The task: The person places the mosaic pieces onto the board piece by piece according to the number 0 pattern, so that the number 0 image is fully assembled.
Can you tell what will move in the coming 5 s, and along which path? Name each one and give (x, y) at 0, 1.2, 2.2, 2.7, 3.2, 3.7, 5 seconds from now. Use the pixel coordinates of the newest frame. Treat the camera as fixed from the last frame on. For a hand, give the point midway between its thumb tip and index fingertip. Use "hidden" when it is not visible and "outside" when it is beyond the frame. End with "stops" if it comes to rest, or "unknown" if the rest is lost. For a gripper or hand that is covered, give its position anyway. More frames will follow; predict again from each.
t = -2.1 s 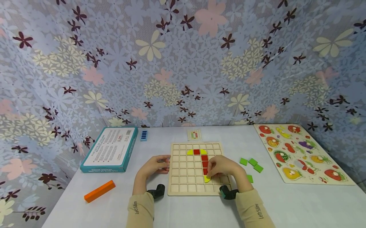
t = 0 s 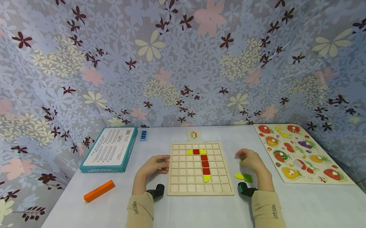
green square tile: hidden (232, 159) (219, 159) (212, 161) (207, 165) (202, 169) (199, 176)
right hand: (242, 160) (233, 157) (223, 158) (216, 160) (211, 162) (206, 166) (204, 173)

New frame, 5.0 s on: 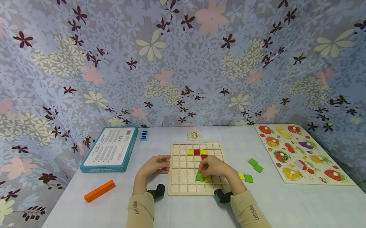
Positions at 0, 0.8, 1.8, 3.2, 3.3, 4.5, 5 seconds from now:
right hand: (205, 173) (204, 176) (204, 177) (215, 169) (217, 169) (249, 173) (243, 175)

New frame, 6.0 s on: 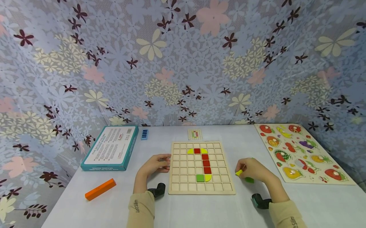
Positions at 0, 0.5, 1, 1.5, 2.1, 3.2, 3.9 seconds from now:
yellow quarter-circle tile: (239, 172) (235, 167) (228, 163) (220, 161) (211, 161) (196, 165) (191, 177)
right hand: (242, 174) (237, 168) (230, 163) (222, 161) (213, 161) (200, 166) (196, 175)

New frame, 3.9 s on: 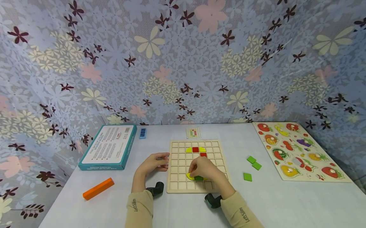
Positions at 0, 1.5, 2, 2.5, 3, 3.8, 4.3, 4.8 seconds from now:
right hand: (194, 174) (196, 174) (199, 167) (212, 157) (223, 153) (248, 151) (248, 156) (242, 157)

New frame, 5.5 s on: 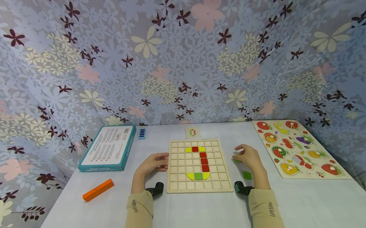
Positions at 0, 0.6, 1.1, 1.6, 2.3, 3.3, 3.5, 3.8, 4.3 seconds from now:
green square tile: (235, 160) (227, 154) (221, 152) (216, 151) (199, 153) (189, 154) stops
right hand: (238, 153) (230, 149) (225, 148) (221, 149) (204, 150) (194, 151) stops

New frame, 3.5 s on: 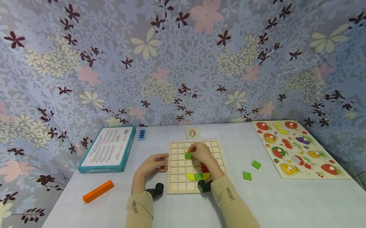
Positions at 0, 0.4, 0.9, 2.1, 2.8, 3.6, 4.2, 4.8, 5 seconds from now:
green square tile: (256, 165) (256, 165) (256, 165) (256, 165) hidden hidden hidden (240, 148) (238, 148)
right hand: (193, 152) (194, 153) (194, 152) (218, 147) (235, 150) (251, 160) (251, 157) (244, 150) (242, 148)

